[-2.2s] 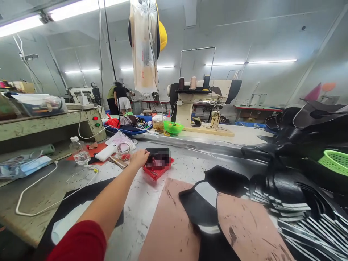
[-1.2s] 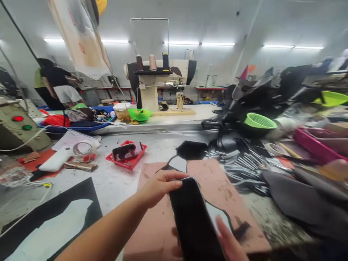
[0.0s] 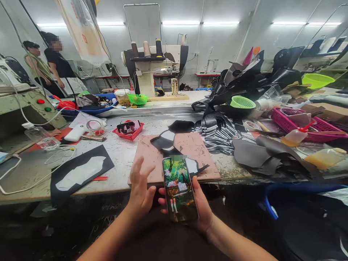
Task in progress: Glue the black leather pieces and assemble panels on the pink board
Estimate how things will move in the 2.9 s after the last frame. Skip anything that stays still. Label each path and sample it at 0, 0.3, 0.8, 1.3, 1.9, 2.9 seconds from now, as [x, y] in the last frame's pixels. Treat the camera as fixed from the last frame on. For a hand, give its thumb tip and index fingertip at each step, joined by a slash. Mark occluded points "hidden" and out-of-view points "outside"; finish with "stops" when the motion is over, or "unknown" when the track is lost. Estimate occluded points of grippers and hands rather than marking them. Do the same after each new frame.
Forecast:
left hand: [154, 187]/[157, 168] [160, 208]/[164, 184] [161, 207]/[166, 186] [162, 205]/[168, 185] [163, 205]/[168, 185] [159, 186]/[165, 175]
right hand: [193, 174]/[166, 186] [193, 174]/[166, 184] [196, 173]/[168, 182] [196, 173]/[170, 179] [196, 173]/[170, 179] [193, 172]/[167, 179]

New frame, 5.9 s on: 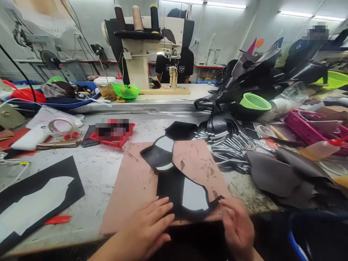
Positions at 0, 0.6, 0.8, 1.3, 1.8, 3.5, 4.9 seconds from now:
glossy black leather piece with white patches: [171, 178] [171, 178] [171, 178] [171, 178] [170, 179] [150, 205] [146, 156]
matte black fabric panel: [181, 130] [181, 130] [181, 130] [181, 130] [181, 130] [178, 144] [166, 164]
right hand: [224, 210]/[220, 202] [236, 203]/[230, 190] [256, 193]/[250, 183] [288, 180]/[280, 175] [269, 153]/[261, 149] [183, 149]/[183, 137] [190, 131]/[187, 134]

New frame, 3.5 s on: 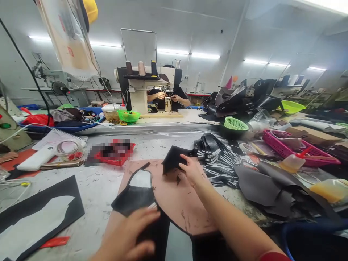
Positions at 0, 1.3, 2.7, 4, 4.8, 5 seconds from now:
glossy black leather piece with white patches: [152, 214] [148, 170] [186, 238] outside [218, 259] [206, 260]
matte black fabric panel: [175, 159] [165, 177] [172, 196] hidden [172, 195] [172, 194]
left hand: [153, 237]/[157, 208] [149, 183]/[156, 186] [153, 186]/[156, 188] unknown
right hand: [180, 164]/[179, 154] [185, 149]/[183, 152] [189, 228]/[178, 226] [199, 256]/outside [211, 229]/[217, 238] [203, 231]/[207, 238]

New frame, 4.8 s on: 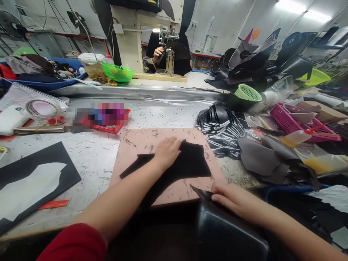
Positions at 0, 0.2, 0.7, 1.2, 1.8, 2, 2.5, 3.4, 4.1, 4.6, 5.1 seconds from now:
glossy black leather piece with white patches: [226, 228] [212, 228] [180, 249] [167, 240] [169, 241] [170, 243] [190, 257] [211, 237] [182, 241] [157, 213] [153, 207]
matte black fabric panel: [171, 165] [172, 164] [168, 171] [167, 172] [168, 170] [168, 170] [168, 168] [169, 151] [162, 162] stops
left hand: [178, 150]/[179, 145] [174, 168]/[179, 166] [139, 207]/[145, 200] [137, 210]/[142, 211] [133, 210]/[141, 211] [132, 214]/[140, 211] [139, 199]/[143, 202] [183, 176]/[186, 161] [131, 200]/[138, 201] [137, 225]/[144, 221] [138, 226]/[144, 220]
right hand: [212, 196]/[216, 203] [204, 198]/[207, 203] [179, 220]/[179, 221] [170, 211]/[164, 212] [174, 213]/[176, 215] [174, 215]/[176, 216] [201, 232]/[203, 239] [217, 221]/[217, 227] [182, 212]/[184, 216] [157, 195]/[162, 194] [155, 192]/[160, 192]

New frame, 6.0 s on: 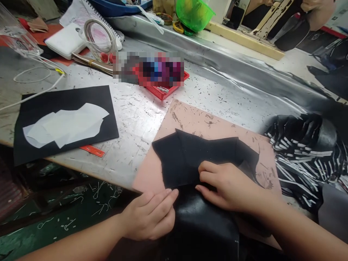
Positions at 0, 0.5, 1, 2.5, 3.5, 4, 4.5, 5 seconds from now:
glossy black leather piece with white patches: [207, 220] [211, 217] [213, 210] [223, 199] [226, 197] [232, 195] [231, 193] [237, 195]
left hand: [169, 214]/[172, 209] [177, 207]/[183, 196] [185, 203]/[195, 190] [199, 177]/[210, 179] [205, 184]/[219, 176] [221, 178]/[231, 177] [223, 175]/[234, 176] [232, 177]/[237, 178]
right hand: [198, 186]/[205, 188] [197, 182]/[204, 185] [221, 177]/[230, 186] [225, 175]/[229, 183] [241, 177]/[244, 188] [263, 181]/[260, 179] [260, 194]/[267, 199] [261, 191]/[268, 197]

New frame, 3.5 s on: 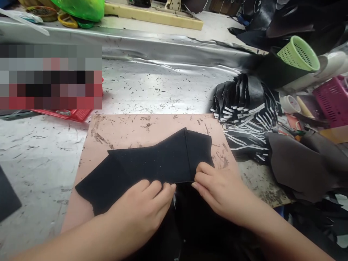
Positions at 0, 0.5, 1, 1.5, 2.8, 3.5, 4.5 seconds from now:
glossy black leather piece with white patches: [185, 217] [189, 212] [189, 207] [195, 207] [187, 213] [179, 213] hidden
matte black fabric panel: [150, 167] [150, 167] [150, 167] [150, 167] [150, 167] [150, 167] [190, 125]
left hand: [163, 210]/[175, 191] [176, 195]/[188, 185] [177, 189]/[190, 182] [188, 186]/[195, 183] [189, 180]/[197, 181] [150, 185]/[171, 186] unknown
right hand: [195, 182]/[203, 192] [216, 176]/[214, 173] [219, 188]/[226, 190] [220, 184]/[226, 189] [223, 193]/[210, 180] [228, 189]/[216, 177] unknown

